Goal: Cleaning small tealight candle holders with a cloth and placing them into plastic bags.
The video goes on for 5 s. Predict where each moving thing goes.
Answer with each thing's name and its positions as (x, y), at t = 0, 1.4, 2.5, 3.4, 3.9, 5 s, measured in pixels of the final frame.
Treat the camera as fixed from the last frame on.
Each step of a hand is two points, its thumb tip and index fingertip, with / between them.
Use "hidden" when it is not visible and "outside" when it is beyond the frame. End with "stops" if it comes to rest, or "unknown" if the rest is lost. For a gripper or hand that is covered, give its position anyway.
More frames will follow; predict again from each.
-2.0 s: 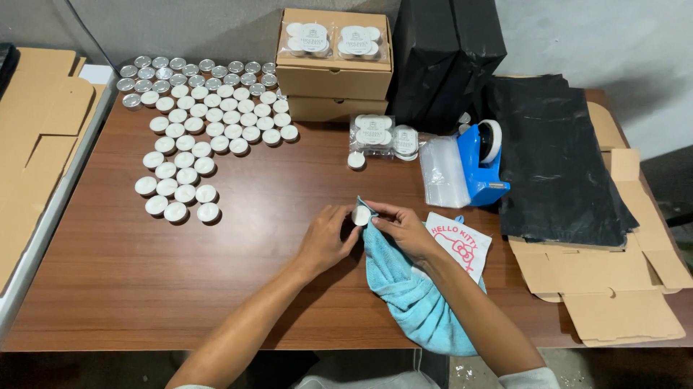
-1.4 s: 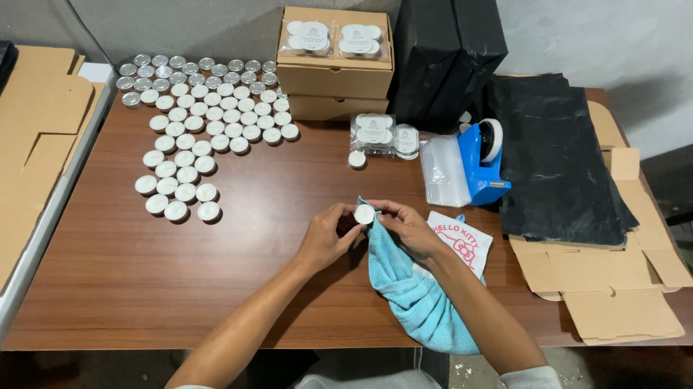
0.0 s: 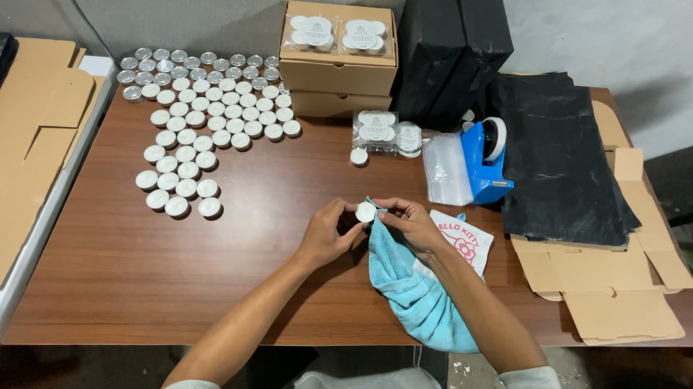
white tealight candle: (366, 212) (364, 182) (371, 168) stops
white tealight candle: (210, 207) (210, 207) (207, 208) (329, 194) (359, 210) (361, 216)
left hand: (363, 224)/(354, 212) (353, 218)/(351, 197) (269, 185)/(230, 179) (331, 206)/(318, 192) (360, 222)/(355, 202) (359, 229)/(356, 207)
right hand: (375, 214)/(371, 197) (374, 211)/(373, 198) (373, 215)/(370, 201) (372, 215)/(371, 199) (365, 228)/(362, 197) (365, 229)/(363, 200)

